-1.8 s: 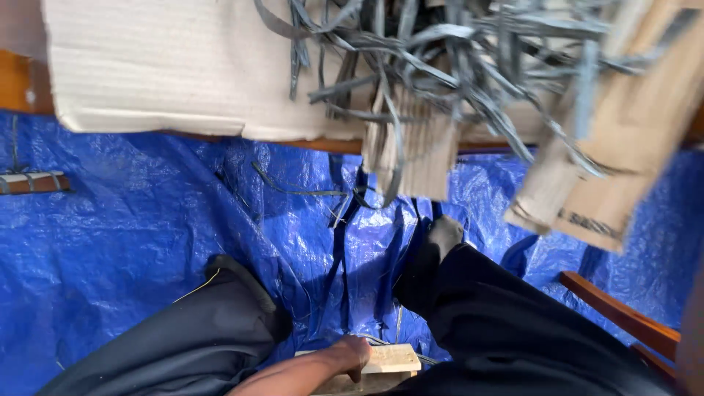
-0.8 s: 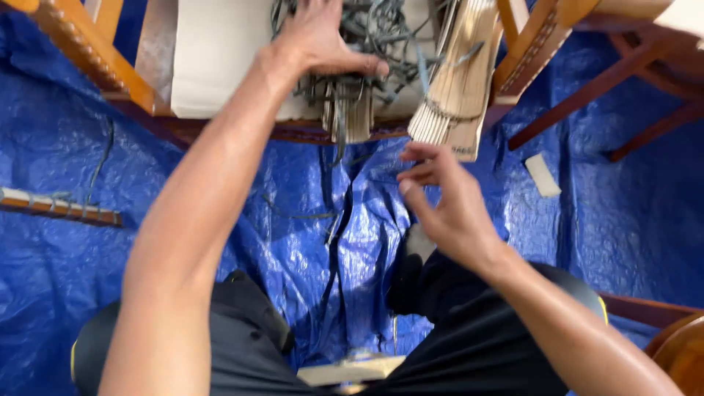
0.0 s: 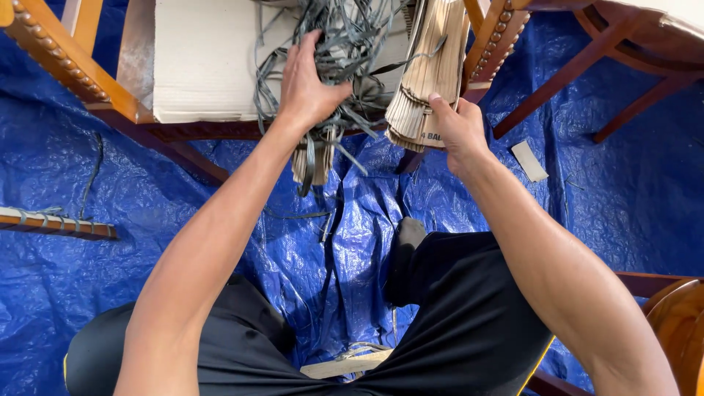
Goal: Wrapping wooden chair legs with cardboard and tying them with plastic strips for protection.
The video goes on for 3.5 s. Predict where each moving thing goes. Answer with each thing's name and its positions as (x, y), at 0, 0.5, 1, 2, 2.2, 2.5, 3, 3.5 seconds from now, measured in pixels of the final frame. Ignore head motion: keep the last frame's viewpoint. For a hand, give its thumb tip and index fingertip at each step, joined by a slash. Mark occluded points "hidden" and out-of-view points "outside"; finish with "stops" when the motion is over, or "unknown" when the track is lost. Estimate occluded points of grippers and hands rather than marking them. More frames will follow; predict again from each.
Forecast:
tangle of grey plastic strips: (330, 61) (269, 55) (247, 75) (323, 179) (324, 171) (325, 181) (349, 205) (331, 232)
stack of printed brown cardboard strips: (429, 72) (433, 91) (530, 177) (445, 181) (460, 180) (492, 199) outside (685, 312)
narrow bundle of corrugated cardboard strips: (315, 148) (268, 167) (282, 201) (366, 237) (364, 228) (361, 231) (385, 241) (346, 262)
left hand: (343, 90)/(309, 31) (291, 85)/(256, 28) (292, 113)/(266, 52) (366, 231)/(341, 188) (362, 232)/(344, 191) (359, 241)/(343, 198) (374, 253)/(363, 214) (345, 268)/(333, 227)
right hand: (437, 91)/(436, 99) (440, 117)/(438, 112) (524, 214)/(518, 195) (486, 234)/(500, 207) (495, 230)/(507, 210) (522, 234)/(539, 227) (671, 379)/outside (671, 388)/(674, 394)

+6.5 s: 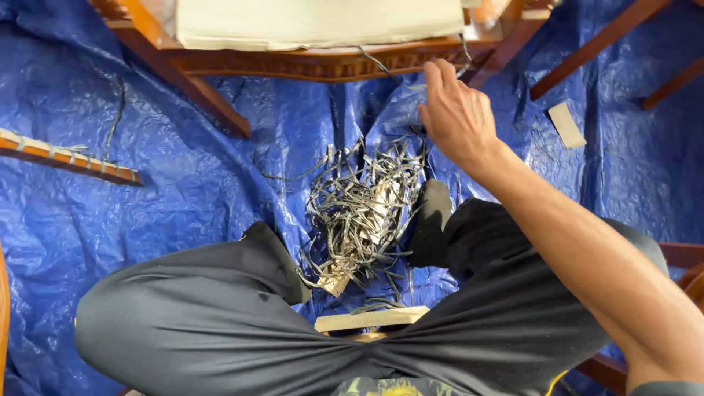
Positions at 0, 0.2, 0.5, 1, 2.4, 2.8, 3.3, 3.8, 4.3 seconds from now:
tangle of grey plastic strips: (361, 211) (361, 211) (361, 211) (361, 214) (339, 183) (339, 183) (339, 183) (339, 183) (355, 208)
narrow bundle of corrugated cardboard strips: (361, 236) (361, 236) (361, 236) (374, 217) (381, 211) (388, 206) (379, 212) (379, 221) (422, 159)
loose grey plastic strip: (380, 64) (403, 78) (423, 104) (459, 122) hidden hidden hidden hidden hidden
right hand: (421, 108)/(432, 73) (428, 106)/(439, 99) (453, 132)/(469, 134) (469, 141)/(476, 149) (420, 160)/(421, 148) (405, 144)/(406, 139) (395, 159)/(396, 160) (388, 179)/(396, 175) (421, 133)/(432, 127)

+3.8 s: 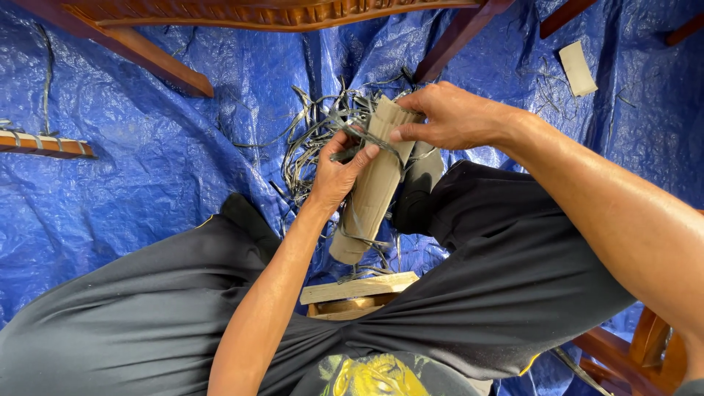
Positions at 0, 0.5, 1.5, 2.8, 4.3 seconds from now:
tangle of grey plastic strips: (322, 141) (346, 156) (324, 156) stops
narrow bundle of corrugated cardboard strips: (376, 179) (437, 105) (370, 143) (337, 140) (369, 112)
short corrugated cardboard strip: hidden (369, 151) (369, 151) (398, 107) (388, 156)
left hand: (371, 151)/(368, 135) (340, 186)/(323, 172) (379, 158)/(394, 122) (345, 154)/(363, 141) (366, 113)/(378, 107)
right hand: (394, 136)/(403, 127) (444, 72)/(459, 61) (419, 80)/(411, 61) (454, 76)/(454, 52) (392, 93)/(402, 84)

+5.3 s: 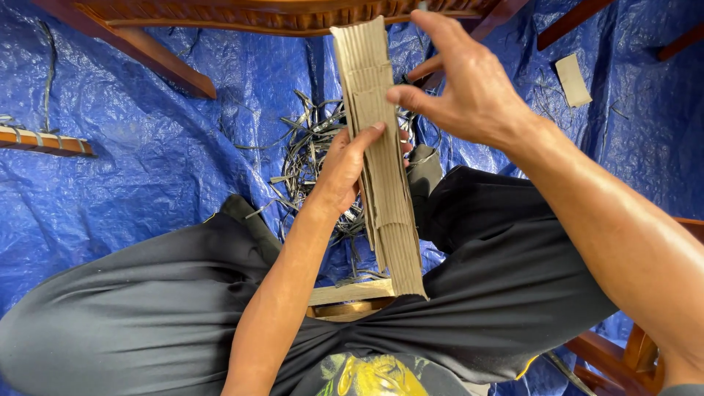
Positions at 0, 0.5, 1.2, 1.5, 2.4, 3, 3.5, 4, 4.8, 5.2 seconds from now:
tangle of grey plastic strips: (319, 163) (319, 163) (319, 163) (319, 163) (319, 163) (319, 163) (319, 163) (319, 163) (332, 161) (324, 191)
narrow bundle of corrugated cardboard strips: (380, 160) (388, 188) (394, 279) (388, 292) (387, 283) (273, 218) outside hidden hidden hidden
short corrugated cardboard strip: (383, 160) (390, 180) (396, 256) (389, 281) (389, 274) hidden hidden hidden hidden hidden
left hand: (377, 123)/(393, 123) (379, 129)/(422, 136) (391, 246)/(427, 243) (391, 294)/(424, 280) (390, 287)/(425, 262) (278, 243)/(284, 215) outside unknown
right hand: (403, 77)/(424, 13) (392, 81)/(402, 38) (407, 156)/(396, 142) (396, 203)/(379, 182) (385, 206)/(364, 176) (326, 73)/(313, 63) (286, 57)/(275, 64) (433, 39)/(421, 46) (533, 88)/(516, 88) (574, 90)/(552, 90)

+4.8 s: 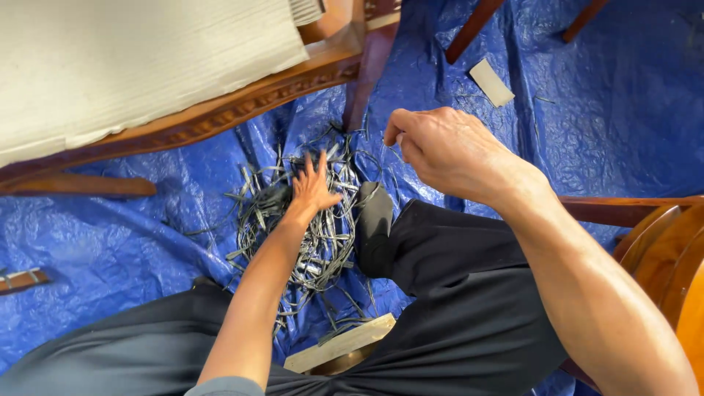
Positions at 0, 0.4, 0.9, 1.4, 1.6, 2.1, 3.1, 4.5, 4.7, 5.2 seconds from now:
tangle of grey plastic strips: (297, 231) (293, 266) (292, 259) stops
left hand: (340, 200)/(320, 154) (334, 238)/(321, 223) (360, 210)/(354, 184) (290, 128)/(290, 85) (229, 92)/(185, 11) (220, 111)/(174, 43) (290, 73)/(281, 38) outside (699, 302)/outside (616, 224)/(627, 213)
right hand: (405, 137)/(396, 139) (440, 126)/(427, 129) (439, 129)/(429, 129) (351, 126)/(343, 124) (323, 115)/(319, 109) (313, 34)/(325, 4) (496, 81)/(481, 68) outside outside outside

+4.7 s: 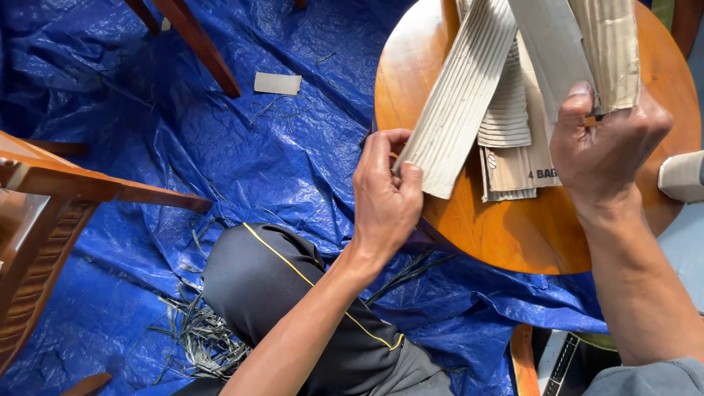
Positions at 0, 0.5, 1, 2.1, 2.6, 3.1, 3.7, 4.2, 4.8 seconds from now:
long pale corrugated cardboard strip: (460, 93) (380, 94) (306, 138) (144, 217) (116, 186) (148, 192) (140, 184) (137, 190) (131, 189)
handful of brown cardboard strips: (583, 55) (578, 59) (434, 74) (434, 74) hidden hidden hidden hidden hidden
left hand: (411, 161)/(411, 138) (296, 165)/(299, 150) (221, 220)/(225, 205) (188, 322)/(202, 325) (129, 306)/(133, 296) (135, 229)/(119, 220) (145, 188)/(130, 187) (135, 192)/(127, 193) (132, 191)/(119, 190)
right hand: (579, 87)/(580, 110) (584, 90)/(585, 59) (487, 128)/(512, 101) (46, 366)/(43, 282) (117, 191)/(123, 178) (155, 193)/(151, 181) (140, 184)/(127, 171) (136, 194)/(128, 179) (120, 189)/(101, 162)

